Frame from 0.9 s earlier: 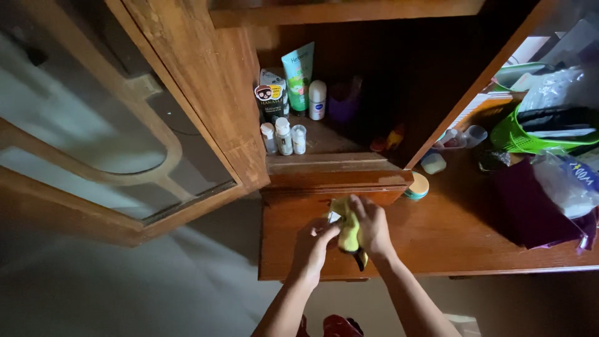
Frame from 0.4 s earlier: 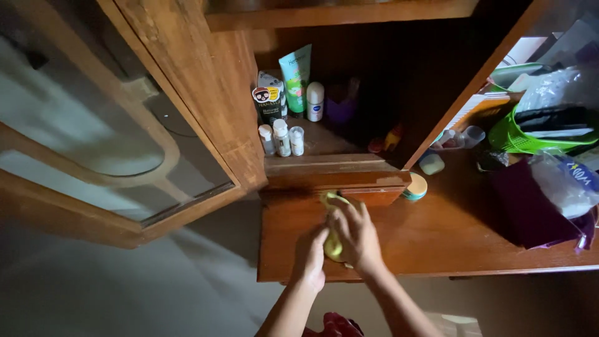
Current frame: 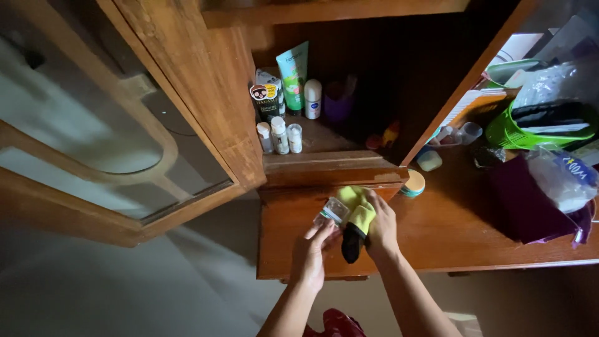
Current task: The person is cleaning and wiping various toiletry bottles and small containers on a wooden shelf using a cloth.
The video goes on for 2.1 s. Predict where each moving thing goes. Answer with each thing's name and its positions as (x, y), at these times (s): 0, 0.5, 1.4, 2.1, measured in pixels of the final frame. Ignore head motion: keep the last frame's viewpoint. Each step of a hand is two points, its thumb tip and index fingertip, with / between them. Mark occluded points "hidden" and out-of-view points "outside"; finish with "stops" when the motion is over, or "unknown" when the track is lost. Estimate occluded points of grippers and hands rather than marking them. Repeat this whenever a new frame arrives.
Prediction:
yellow cloth with black trim: (357, 219) (351, 243) (346, 218) (373, 233)
small clear plastic container: (332, 213) (334, 226) (318, 228) (334, 200)
left hand: (329, 227)/(330, 220) (340, 237)/(344, 232) (320, 221)/(324, 219) (332, 204)/(321, 192)
right hand: (367, 193)/(355, 190) (345, 204)/(340, 208) (351, 219)/(355, 200) (386, 202)/(379, 210)

